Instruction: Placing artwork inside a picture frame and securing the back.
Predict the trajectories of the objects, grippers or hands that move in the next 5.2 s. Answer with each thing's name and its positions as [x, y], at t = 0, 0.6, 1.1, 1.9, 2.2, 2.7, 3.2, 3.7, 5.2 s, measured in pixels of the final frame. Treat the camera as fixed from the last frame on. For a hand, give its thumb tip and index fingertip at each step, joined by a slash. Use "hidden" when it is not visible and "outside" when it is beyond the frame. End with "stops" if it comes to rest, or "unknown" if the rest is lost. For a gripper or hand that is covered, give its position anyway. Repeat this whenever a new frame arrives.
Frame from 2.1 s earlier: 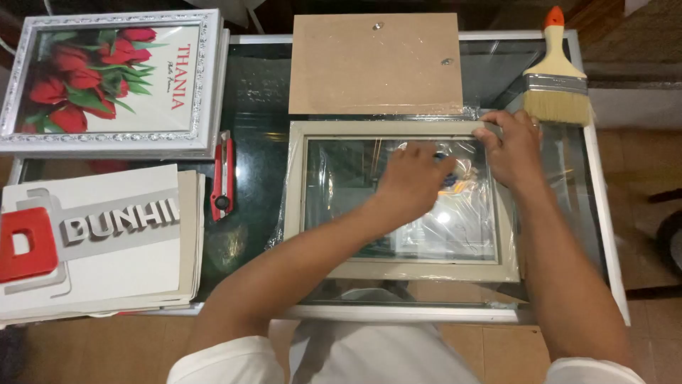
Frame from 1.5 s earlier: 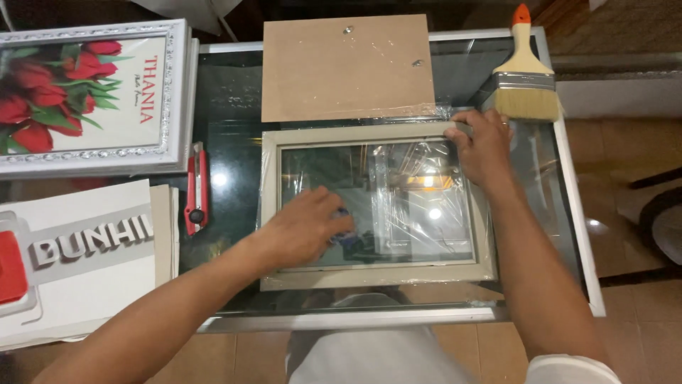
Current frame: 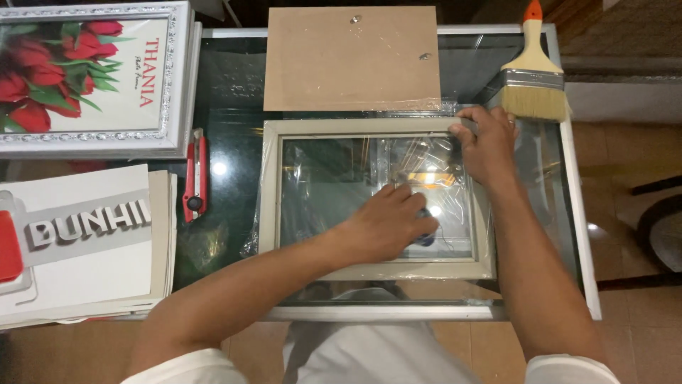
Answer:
small blue cloth: [424, 227] [325, 154] [420, 201] [371, 216] [438, 167] [341, 207] [413, 175] [356, 223] [340, 156]
left hand: [416, 229]/[424, 226] [328, 168]/[326, 148] [412, 206]/[421, 199] [365, 225]/[373, 216] [432, 174]/[441, 159] [341, 223]/[341, 209] [402, 181]/[414, 170] [349, 237]/[357, 222] [338, 168]/[338, 151]

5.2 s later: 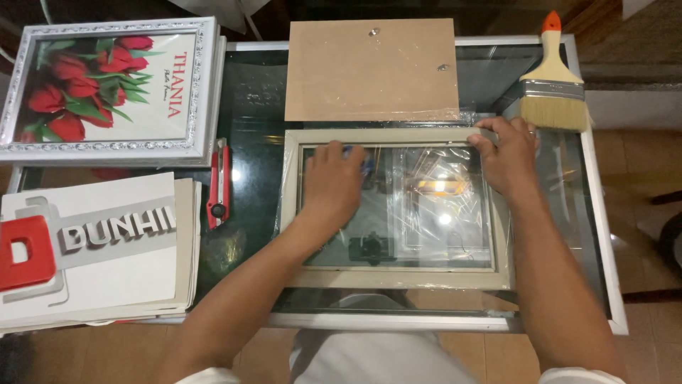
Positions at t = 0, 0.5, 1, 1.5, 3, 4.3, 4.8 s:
small blue cloth: [360, 162] [417, 182] [361, 182] [431, 162] [458, 184] [456, 157] [420, 241]
left hand: [358, 174]/[358, 157] [416, 192]/[417, 182] [357, 187]/[356, 179] [428, 171]/[428, 164] [441, 187]/[463, 176] [454, 169]/[458, 162] [405, 246]/[424, 239]

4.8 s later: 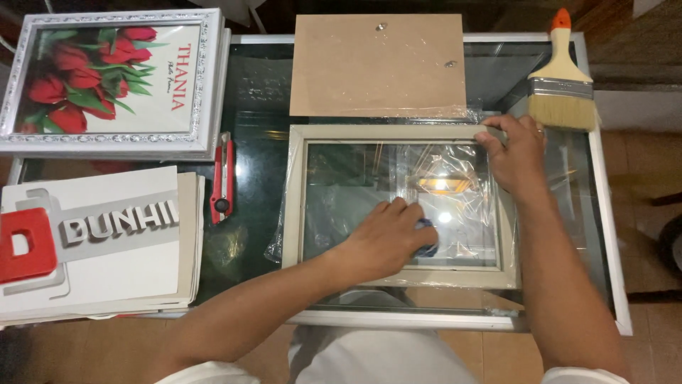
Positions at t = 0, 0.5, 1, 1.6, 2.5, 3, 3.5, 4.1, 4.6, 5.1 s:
small blue cloth: [425, 238] [380, 171] [490, 191] [338, 218] [485, 224] [410, 161] [360, 175] [356, 218] [453, 255] [448, 167]
left hand: [410, 242]/[430, 235] [380, 186]/[383, 166] [481, 197]/[490, 190] [329, 230]/[343, 217] [473, 224]/[486, 222] [403, 175]/[410, 159] [358, 187]/[360, 172] [349, 231]/[359, 217] [443, 255]/[452, 251] [441, 175]/[450, 168]

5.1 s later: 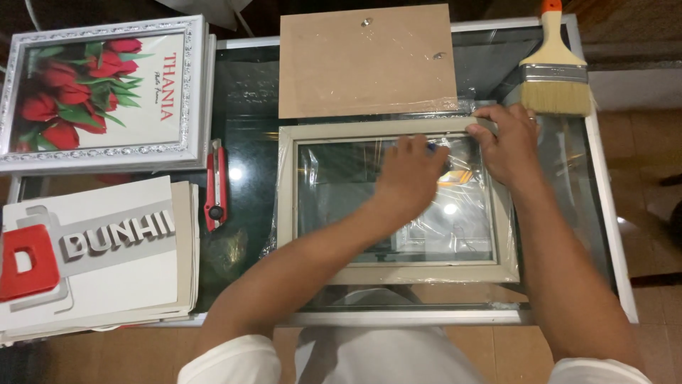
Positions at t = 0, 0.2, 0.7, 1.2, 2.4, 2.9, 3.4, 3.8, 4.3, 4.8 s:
small blue cloth: [438, 157] [442, 232] [426, 151] [337, 163] [440, 213] [479, 173] [324, 164] [482, 172] [314, 225] [488, 216]
left hand: [432, 165]/[441, 158] [428, 234]/[442, 228] [420, 165]/[429, 150] [332, 174]/[336, 156] [432, 220]/[442, 216] [470, 179]/[484, 165] [330, 178]/[322, 164] [475, 186]/[486, 165] [306, 220]/[322, 228] [481, 215]/[490, 219]

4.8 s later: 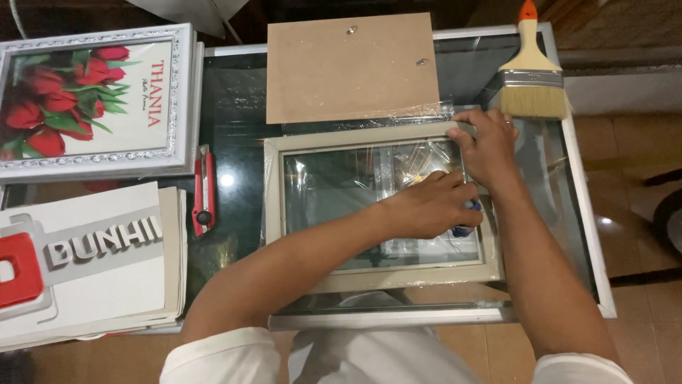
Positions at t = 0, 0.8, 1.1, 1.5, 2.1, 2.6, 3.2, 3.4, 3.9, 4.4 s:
small blue cloth: [466, 218] [445, 221] [443, 162] [319, 204] [358, 168] [345, 170] [440, 166] [337, 190] [421, 181] [355, 209]
left hand: [459, 217]/[467, 221] [429, 226]/[444, 219] [432, 175]/[446, 157] [317, 213]/[320, 200] [358, 189]/[361, 166] [358, 179]/[338, 161] [281, 146]/[280, 135] [283, 145]/[284, 139] stops
right hand: [449, 132]/[454, 121] [446, 133]/[451, 123] [447, 134]/[451, 123] [447, 133]/[453, 124] [448, 133]/[454, 122] [353, 222]/[362, 162] [439, 175]/[443, 154] [342, 197]/[343, 173] [420, 189]/[419, 176] [370, 232]/[352, 201]

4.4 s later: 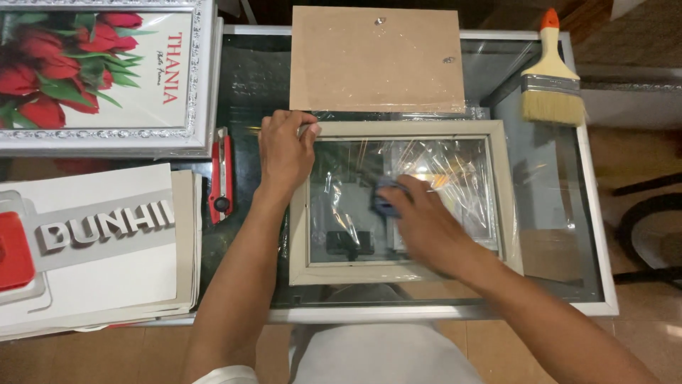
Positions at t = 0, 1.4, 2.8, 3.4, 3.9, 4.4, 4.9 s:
small blue cloth: [387, 199] [367, 159] [480, 221] [409, 155] [474, 236] [397, 229] [360, 199]
right hand: [402, 223]/[384, 192] [368, 170]/[375, 147] [495, 243]/[470, 222] [415, 170]/[402, 145] [483, 258]/[468, 235] [407, 252]/[392, 226] [370, 211]/[360, 191]

